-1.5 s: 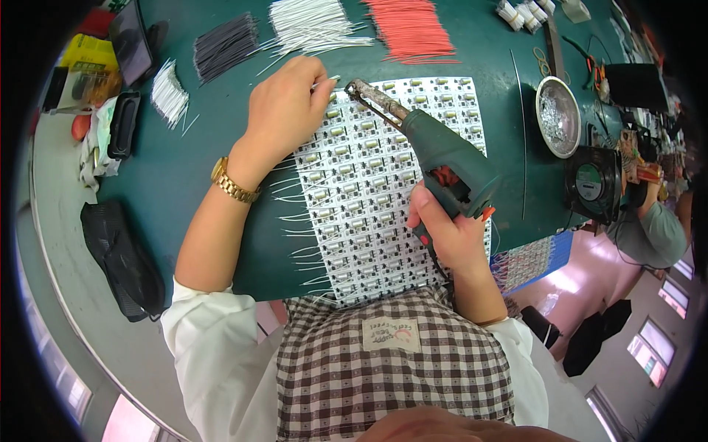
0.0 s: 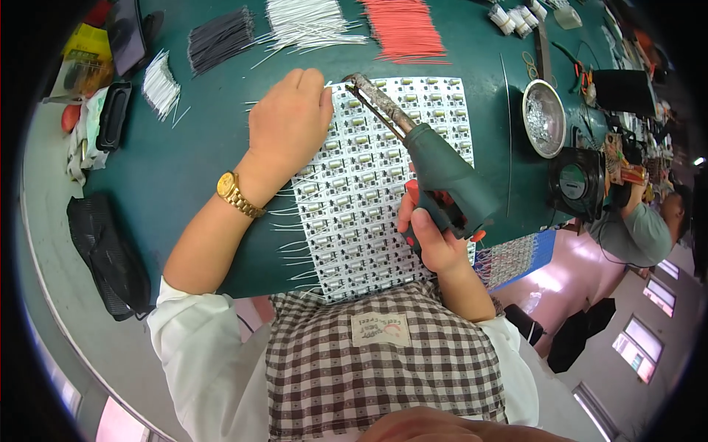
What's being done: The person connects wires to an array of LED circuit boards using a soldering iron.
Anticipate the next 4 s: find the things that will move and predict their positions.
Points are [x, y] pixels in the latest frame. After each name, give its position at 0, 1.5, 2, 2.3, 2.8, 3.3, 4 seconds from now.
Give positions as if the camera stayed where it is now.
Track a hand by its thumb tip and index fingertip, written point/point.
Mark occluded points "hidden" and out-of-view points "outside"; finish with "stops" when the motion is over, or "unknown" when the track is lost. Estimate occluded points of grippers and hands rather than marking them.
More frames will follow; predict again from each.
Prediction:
green soldering gun with orange trigger: [436, 164] [452, 153] [457, 160] [444, 144] [445, 143] [462, 118] [451, 134]
small bunch of short white wires: [331, 85] [329, 88] hidden hidden hidden hidden [345, 142]
left hand: [330, 94]/[316, 95] [329, 96]/[316, 97] [322, 105]/[310, 105] [287, 78]/[280, 80] [295, 94]/[297, 86] [308, 88]/[308, 94] [342, 127]/[337, 132]
right hand: [409, 212]/[411, 175] [421, 205]/[414, 185] [436, 202]/[424, 175] [420, 181]/[411, 164] [417, 177]/[410, 161] [432, 149]/[421, 132] [396, 179]/[402, 146]

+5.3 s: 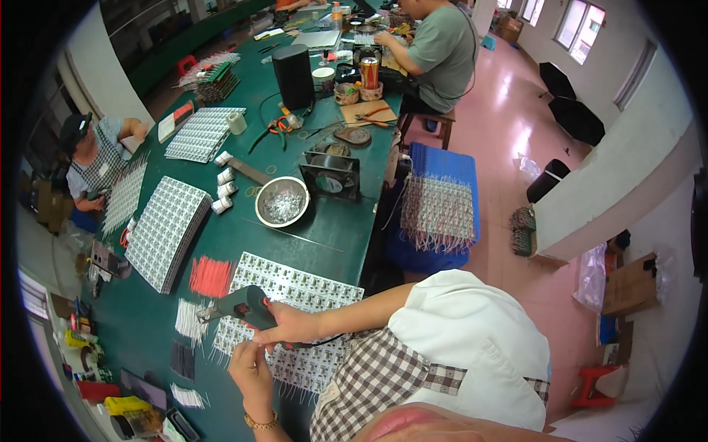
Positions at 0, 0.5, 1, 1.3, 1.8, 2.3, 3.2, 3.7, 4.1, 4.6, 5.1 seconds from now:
green soldering gun with orange trigger: [243, 304] [254, 301] [263, 278] [269, 280] [267, 292] [260, 308] [260, 304] [260, 296] [270, 292] stops
small bunch of short white wires: hidden hidden [238, 335] [232, 333] [219, 327] [225, 326] [228, 324] [227, 325] [225, 327] [232, 328] [231, 327]
left hand: [259, 351]/[259, 344] [255, 352]/[254, 347] [238, 337]/[235, 336] [232, 336]/[231, 335] [220, 331]/[219, 333] [225, 330]/[224, 334] [227, 328]/[227, 332] [226, 329]/[227, 332] [226, 332]/[225, 337] [234, 329]/[232, 330] [230, 329]/[228, 331]
right hand: [258, 344]/[253, 329] [261, 335]/[257, 323] [281, 309]/[270, 296] [286, 311]/[275, 299] [287, 324]/[275, 308] [279, 329]/[271, 323] [276, 322]/[283, 327] [275, 315]/[272, 313] [284, 312]/[275, 310] [286, 306]/[276, 306] [283, 305]/[273, 305]

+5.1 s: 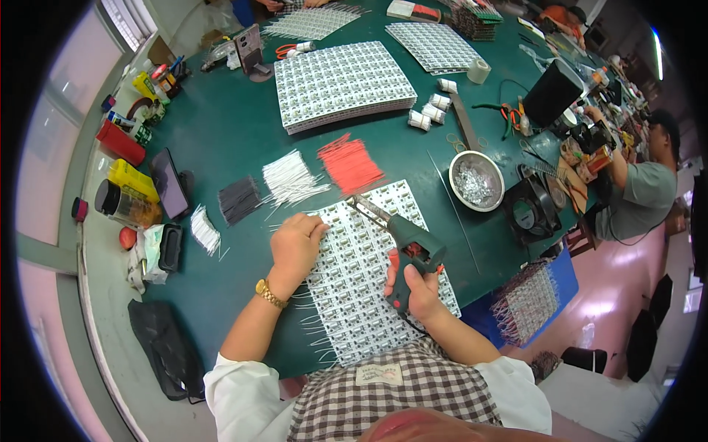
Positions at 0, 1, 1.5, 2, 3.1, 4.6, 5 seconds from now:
green soldering gun with orange trigger: [408, 236] [413, 243] [401, 243] [397, 247] [387, 252] [404, 249] [406, 249]
right hand: [408, 267]/[393, 252] [410, 283]/[395, 260] [400, 278]/[388, 260] [400, 283]/[388, 264] [388, 286]/[382, 274] [408, 283]/[395, 269] [407, 283]/[394, 269]

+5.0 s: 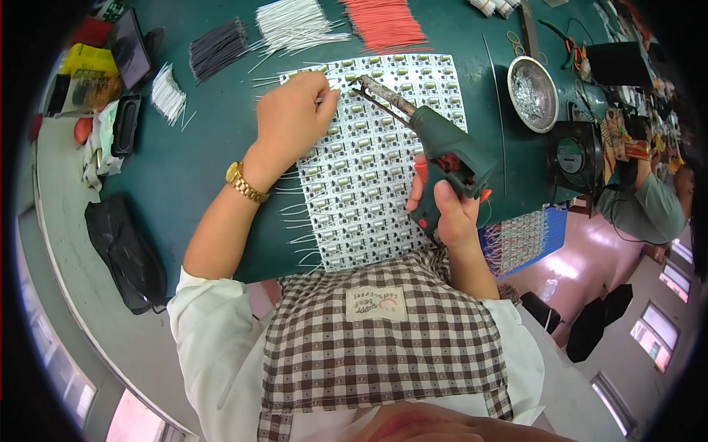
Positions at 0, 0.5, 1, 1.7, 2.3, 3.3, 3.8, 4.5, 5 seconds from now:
green soldering gun with orange trigger: [441, 137] [439, 138] [439, 137] [432, 139] [431, 140] [420, 145] [455, 140] [432, 147] [424, 148]
right hand: [435, 183]/[418, 159] [435, 183]/[419, 158] [435, 184]/[418, 159] [427, 187]/[414, 161] [424, 188]/[414, 164] [416, 192]/[409, 167] [434, 189]/[428, 166] [428, 194]/[415, 166] [421, 195]/[412, 171]

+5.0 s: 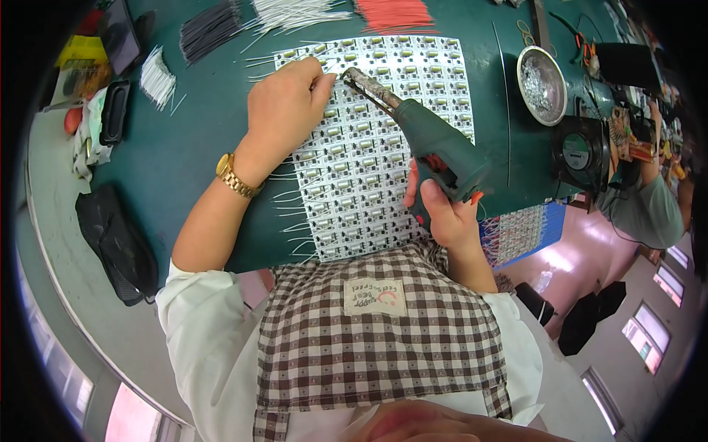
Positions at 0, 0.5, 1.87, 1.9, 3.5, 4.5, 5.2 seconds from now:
green soldering gun with orange trigger: [427, 134] [422, 138] [435, 145] [436, 145] [420, 153] [468, 141] [470, 137]
small bunch of short white wires: [333, 72] [332, 71] [337, 77] [336, 77] [332, 88] hidden hidden
left hand: [333, 79]/[313, 88] [332, 78]/[314, 83] [334, 82]/[316, 90] [335, 83]/[316, 91] [333, 96]/[317, 102] [334, 95]/[318, 102] [177, 97]/[169, 99]
right hand: [422, 184]/[413, 158] [407, 191]/[405, 166] [429, 195]/[415, 166] [430, 194]/[415, 166] [409, 203]/[408, 183] [463, 188]/[437, 156] [476, 178]/[442, 152]

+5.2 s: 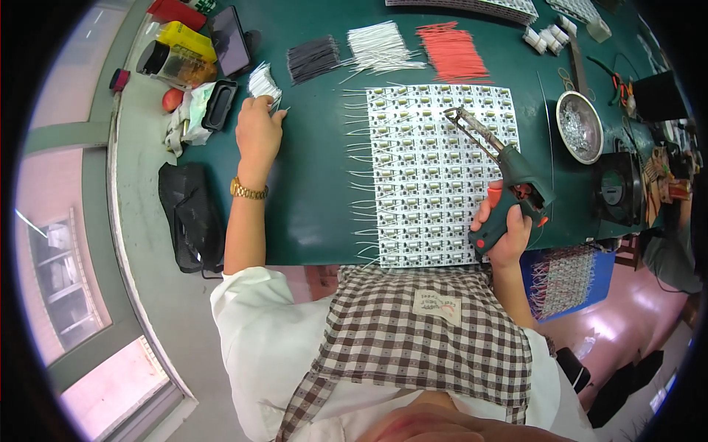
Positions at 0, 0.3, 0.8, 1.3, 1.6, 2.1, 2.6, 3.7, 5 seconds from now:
green soldering gun with orange trigger: [515, 171] [518, 171] [516, 172] [510, 172] [511, 172] [504, 184] [479, 188] [513, 190] [483, 203]
small bunch of short white wires: [269, 97] [265, 90] [269, 97] [308, 94] [402, 135] [404, 126] [408, 129] [390, 120] [411, 137]
left hand: [280, 108]/[272, 108] [266, 100]/[267, 99] [266, 97]/[263, 96] [300, 98]/[299, 99] [398, 140]/[395, 140] [403, 134]/[396, 134] [405, 135]/[397, 135] [395, 127]/[386, 127] [410, 146]/[400, 145]
right hand: [519, 205]/[493, 185] [518, 205]/[494, 183] [515, 205]/[493, 183] [507, 206]/[488, 185] [508, 209]/[487, 186] [492, 223]/[482, 196] [470, 231]/[466, 203] [493, 234]/[485, 198] [466, 244]/[466, 229]

